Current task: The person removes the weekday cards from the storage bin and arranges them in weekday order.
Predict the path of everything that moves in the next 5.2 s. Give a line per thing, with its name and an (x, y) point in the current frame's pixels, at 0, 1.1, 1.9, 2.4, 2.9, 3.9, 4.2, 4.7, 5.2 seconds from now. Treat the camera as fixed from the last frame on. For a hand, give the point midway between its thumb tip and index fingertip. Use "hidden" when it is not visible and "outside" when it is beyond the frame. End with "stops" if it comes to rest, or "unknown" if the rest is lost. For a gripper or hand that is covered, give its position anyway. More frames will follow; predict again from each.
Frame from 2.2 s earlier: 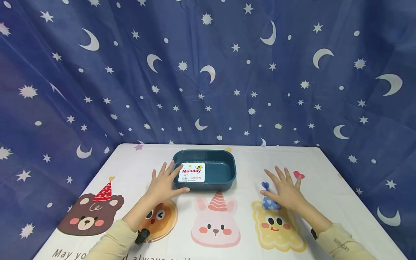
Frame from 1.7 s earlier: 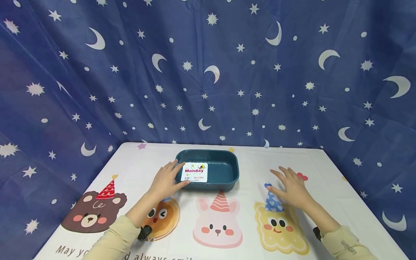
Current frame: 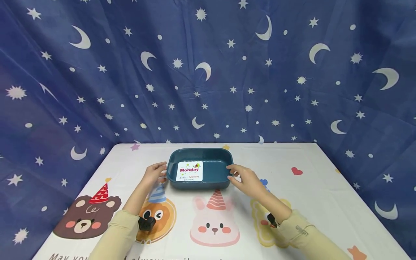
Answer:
Monday card: (190, 171) (190, 171) (190, 171) (189, 171) (187, 172) (189, 169) (194, 166) (196, 162) (208, 159)
right hand: (227, 172) (201, 166) (203, 164) (202, 166) (202, 165) (201, 165) (204, 163) (206, 160) (219, 157)

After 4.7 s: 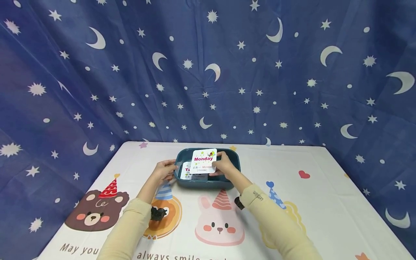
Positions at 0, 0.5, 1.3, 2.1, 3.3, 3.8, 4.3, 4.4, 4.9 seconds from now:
Monday card: (203, 161) (216, 159) (238, 165) (256, 162) (254, 167) stops
right hand: (213, 160) (226, 158) (249, 165) (266, 163) (262, 169) (260, 169) unknown

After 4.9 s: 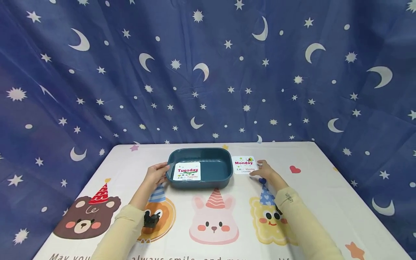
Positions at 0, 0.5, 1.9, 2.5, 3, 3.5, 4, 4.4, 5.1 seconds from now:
Tuesday card: (187, 172) (187, 172) (187, 172) (187, 172) (187, 172) (187, 172) (187, 172) (188, 169) (193, 164)
right hand: (254, 167) (249, 168) (213, 157) (198, 160) (197, 164) (197, 169) (197, 175) (198, 176) (198, 171)

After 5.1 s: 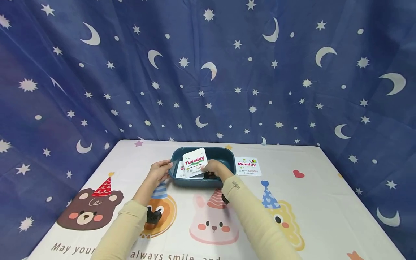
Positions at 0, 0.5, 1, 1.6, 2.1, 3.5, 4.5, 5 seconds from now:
Tuesday card: (196, 162) (199, 164) (207, 158) (221, 166) (240, 172) (274, 169) stops
right hand: (200, 170) (207, 165) (214, 159) (229, 167) (248, 171) (282, 171) stops

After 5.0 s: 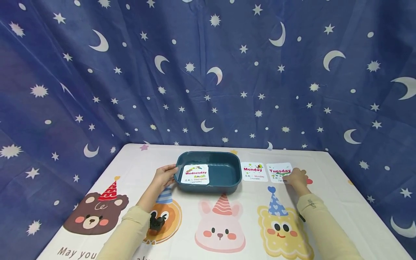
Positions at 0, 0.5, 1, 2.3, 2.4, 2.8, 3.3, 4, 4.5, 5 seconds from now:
right hand: (289, 177) (291, 176) (293, 171) (258, 160) (253, 160) (235, 159) (219, 162) (209, 171) stops

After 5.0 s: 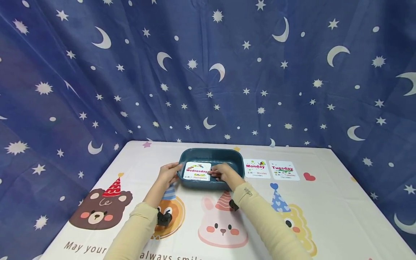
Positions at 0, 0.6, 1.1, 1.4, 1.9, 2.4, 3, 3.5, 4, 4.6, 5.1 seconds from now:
Wednesday card: (198, 171) (197, 172) (196, 169) (196, 168) (201, 166) (205, 166) (216, 163) (225, 163) (239, 169) (252, 173) (262, 172)
right hand: (210, 169) (210, 167) (202, 170) (203, 169) (207, 164) (211, 163) (221, 160) (232, 160) (246, 167) (257, 170) (268, 169)

